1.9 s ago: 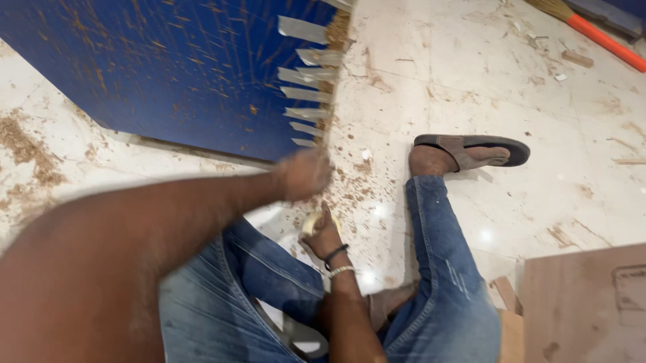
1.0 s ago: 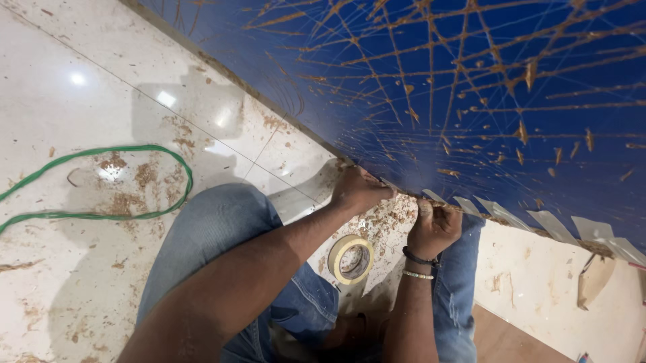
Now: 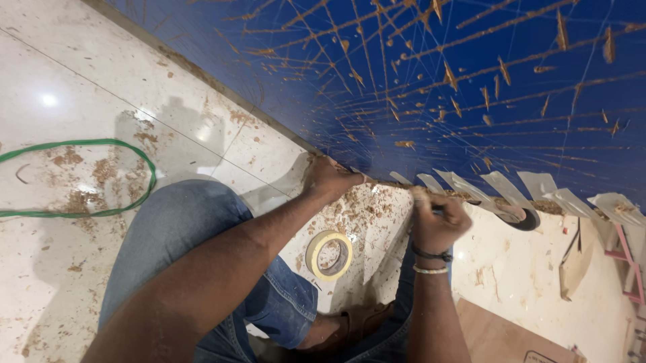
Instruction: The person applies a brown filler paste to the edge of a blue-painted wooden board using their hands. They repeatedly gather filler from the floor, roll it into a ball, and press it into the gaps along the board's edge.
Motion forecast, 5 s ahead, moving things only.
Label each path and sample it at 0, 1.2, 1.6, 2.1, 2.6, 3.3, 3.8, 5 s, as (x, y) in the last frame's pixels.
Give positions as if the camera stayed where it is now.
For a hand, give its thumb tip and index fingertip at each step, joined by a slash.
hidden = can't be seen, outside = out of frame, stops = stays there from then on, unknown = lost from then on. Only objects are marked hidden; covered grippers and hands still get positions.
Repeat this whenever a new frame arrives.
left hand: (363, 180)/(352, 170) (378, 182)/(371, 178) stops
right hand: (420, 189)/(428, 201) (471, 205)/(470, 221) (408, 190)/(414, 199) (504, 199)/(502, 219) (475, 198)/(486, 213) (508, 202)/(523, 219) outside outside

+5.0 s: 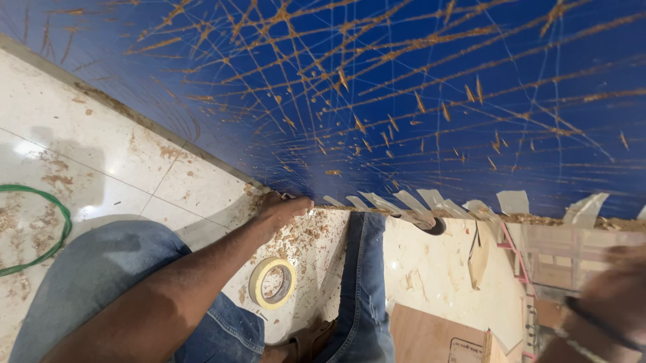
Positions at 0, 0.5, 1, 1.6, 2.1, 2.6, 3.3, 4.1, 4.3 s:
left hand: (311, 206)/(304, 202) (310, 206)/(303, 203) (309, 206)/(303, 202) (310, 206)/(304, 202) (309, 207)/(302, 203) (309, 207)/(303, 202) (311, 207)/(300, 203) (344, 296)/(328, 280) (344, 302)/(326, 284)
right hand: (616, 253)/(607, 260) (441, 217)/(447, 227) (579, 240)/(570, 253) (605, 243)/(591, 255) (598, 233)/(609, 250) (589, 240)/(593, 250) outside outside outside

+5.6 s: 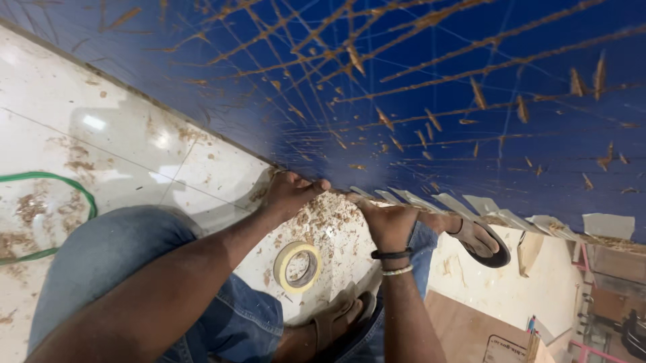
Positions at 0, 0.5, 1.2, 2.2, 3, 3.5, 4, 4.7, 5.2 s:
left hand: (330, 185)/(319, 176) (333, 177)/(323, 174) (333, 177)/(322, 173) (333, 176)/(320, 175) (331, 176)/(316, 177) (334, 172)/(315, 178) (340, 169)/(328, 170) (334, 170)/(320, 170) (331, 167)/(313, 176)
right hand: (355, 198)/(378, 213) (354, 186)/(370, 184) (427, 200)/(458, 197) (379, 190)/(421, 182) (418, 196)/(420, 206) (558, 198)/(558, 207) outside (596, 212)/outside outside

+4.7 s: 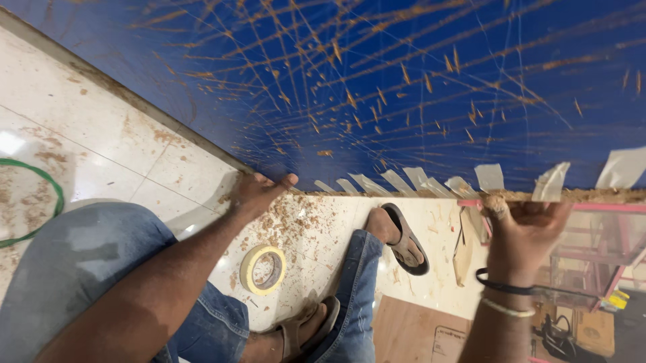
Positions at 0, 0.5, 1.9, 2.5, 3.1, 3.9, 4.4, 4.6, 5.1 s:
left hand: (296, 180)/(281, 184) (294, 178)/(275, 189) (284, 200)/(271, 212) (267, 234)/(252, 218) (338, 262)/(317, 260) (324, 223)/(299, 214) (342, 308)/(320, 264) (349, 288)/(324, 259) (339, 309)/(326, 264)
right hand: (494, 193)/(546, 186) (622, 206)/(627, 210) outside (483, 194)/(492, 160) (328, 246)/(319, 259) (315, 256)/(296, 233) (336, 253)/(301, 232) (339, 259)/(299, 233) (363, 277)/(324, 245)

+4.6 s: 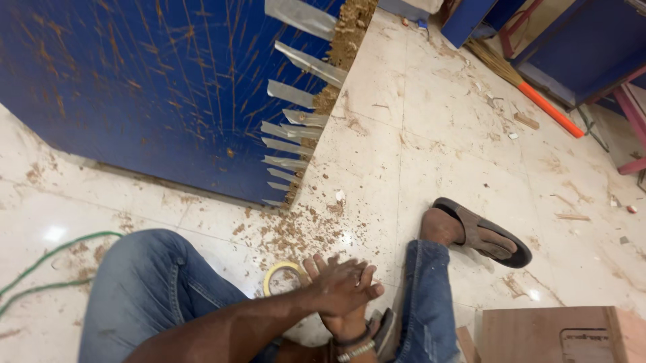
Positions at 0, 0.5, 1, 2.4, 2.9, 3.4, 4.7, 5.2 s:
left hand: (380, 288)/(365, 270) (384, 318)/(371, 276) (343, 341)/(347, 327) (325, 241)/(338, 237) (348, 259)/(349, 265) (342, 253)/(351, 252) (321, 261)/(338, 223) (338, 244)/(361, 260)
right hand: (370, 262)/(326, 249) (402, 275)/(356, 255) (334, 287)/(309, 290) (341, 289)/(341, 266) (356, 261)/(343, 277) (347, 272)/(333, 261) (361, 221)/(360, 211) (367, 270)/(328, 251)

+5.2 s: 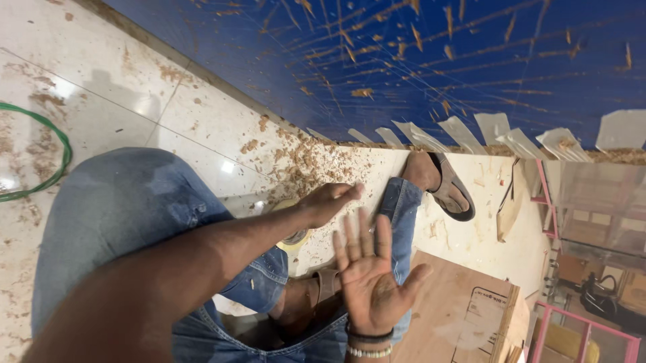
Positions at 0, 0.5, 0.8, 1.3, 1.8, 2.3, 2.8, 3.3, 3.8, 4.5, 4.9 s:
left hand: (365, 198)/(362, 204) (357, 208)/(347, 219) (339, 184)/(331, 198) (334, 165)/(362, 189) (377, 276)/(374, 217) (349, 299)/(348, 259) (372, 246)/(379, 260) (358, 209)/(348, 224) (333, 155)/(339, 185) (348, 208)/(356, 226) (353, 228)/(340, 223)
right hand: (423, 261)/(377, 220) (341, 209)/(325, 208) (307, 200)/(310, 201) (302, 270)/(322, 230) (414, 198)/(376, 173) (333, 244)/(324, 248) (390, 229)/(360, 218) (319, 218)/(315, 211) (316, 232)/(318, 213) (333, 227)/(320, 202) (362, 213)/(351, 229)

